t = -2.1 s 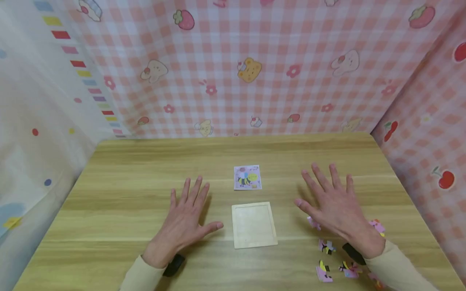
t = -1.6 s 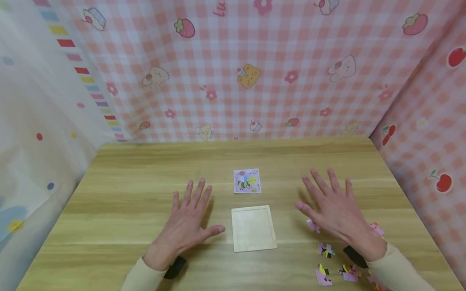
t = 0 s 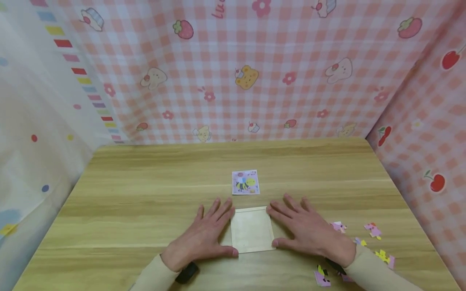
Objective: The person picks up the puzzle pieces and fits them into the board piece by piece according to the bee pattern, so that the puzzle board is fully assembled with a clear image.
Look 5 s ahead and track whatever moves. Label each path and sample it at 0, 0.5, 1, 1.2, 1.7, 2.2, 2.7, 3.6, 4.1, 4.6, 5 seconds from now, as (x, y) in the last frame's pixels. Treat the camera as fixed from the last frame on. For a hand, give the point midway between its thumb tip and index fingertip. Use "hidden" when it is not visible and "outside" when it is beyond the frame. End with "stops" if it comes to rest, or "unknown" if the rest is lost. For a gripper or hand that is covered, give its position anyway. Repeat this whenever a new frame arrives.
pink corner puzzle piece with red patch: (312, 226) (312, 226) (312, 226) (312, 226) (312, 226) (313, 224) (311, 219) (269, 212) (250, 215) (244, 216) (242, 217)
right hand: (267, 221) (268, 221) (278, 205) (291, 200) (302, 215) (306, 221) (304, 213) (268, 203) (250, 205) stops

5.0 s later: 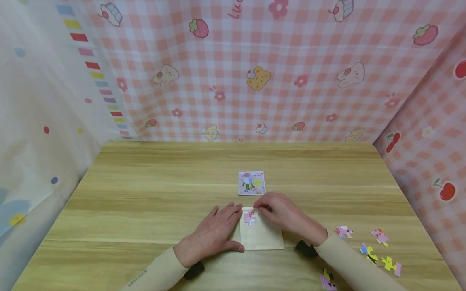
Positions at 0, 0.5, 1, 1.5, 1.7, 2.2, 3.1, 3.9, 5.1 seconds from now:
right hand: (255, 207) (256, 221) (256, 224) (255, 222) (255, 223) (256, 222) (280, 200) (304, 198) (333, 217)

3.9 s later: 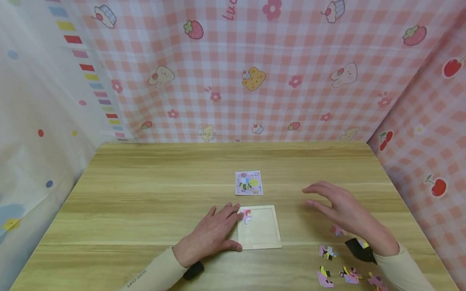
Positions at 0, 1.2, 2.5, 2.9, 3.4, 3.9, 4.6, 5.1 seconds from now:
pink edge puzzle piece with blue patch: (339, 231) (339, 231) (339, 228) (329, 221) (308, 213) (292, 210) (273, 208) (259, 211)
right hand: (300, 196) (329, 215) (329, 224) (322, 217) (303, 209) (288, 206) (271, 204) (257, 205)

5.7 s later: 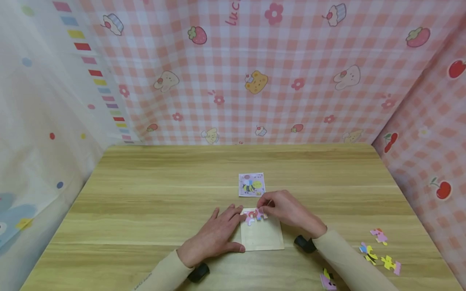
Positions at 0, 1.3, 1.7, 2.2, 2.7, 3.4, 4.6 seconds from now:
right hand: (257, 207) (256, 209) (255, 209) (255, 212) (266, 219) (269, 223) (312, 199)

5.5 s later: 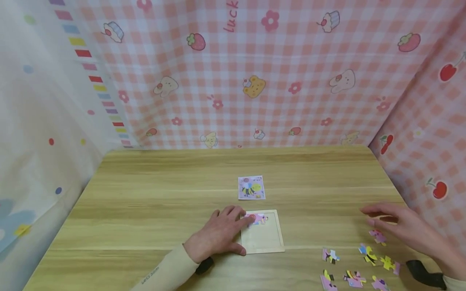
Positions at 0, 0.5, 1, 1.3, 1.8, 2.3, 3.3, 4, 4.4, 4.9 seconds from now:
pink corner puzzle piece with yellow tab: (378, 236) (378, 236) (378, 236) (379, 237) (375, 230) (359, 222) (320, 211) (298, 209) (285, 213) (276, 214)
right hand: (358, 212) (370, 226) (368, 229) (368, 232) (367, 224) (352, 215) (316, 205) (296, 202) (284, 207) (275, 207)

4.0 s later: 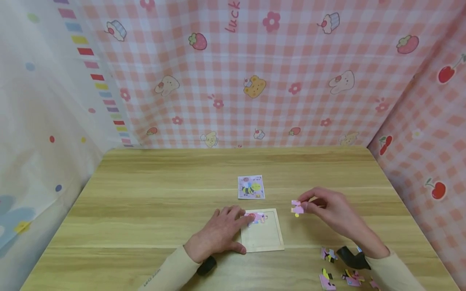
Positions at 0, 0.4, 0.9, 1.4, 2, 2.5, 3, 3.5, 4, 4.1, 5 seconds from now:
pink corner puzzle piece with yellow tab: (298, 208) (285, 212) (276, 213) (272, 216) stops
right hand: (296, 201) (284, 206) (275, 206) (270, 207) (269, 208) (268, 209) (268, 209) (270, 224) stops

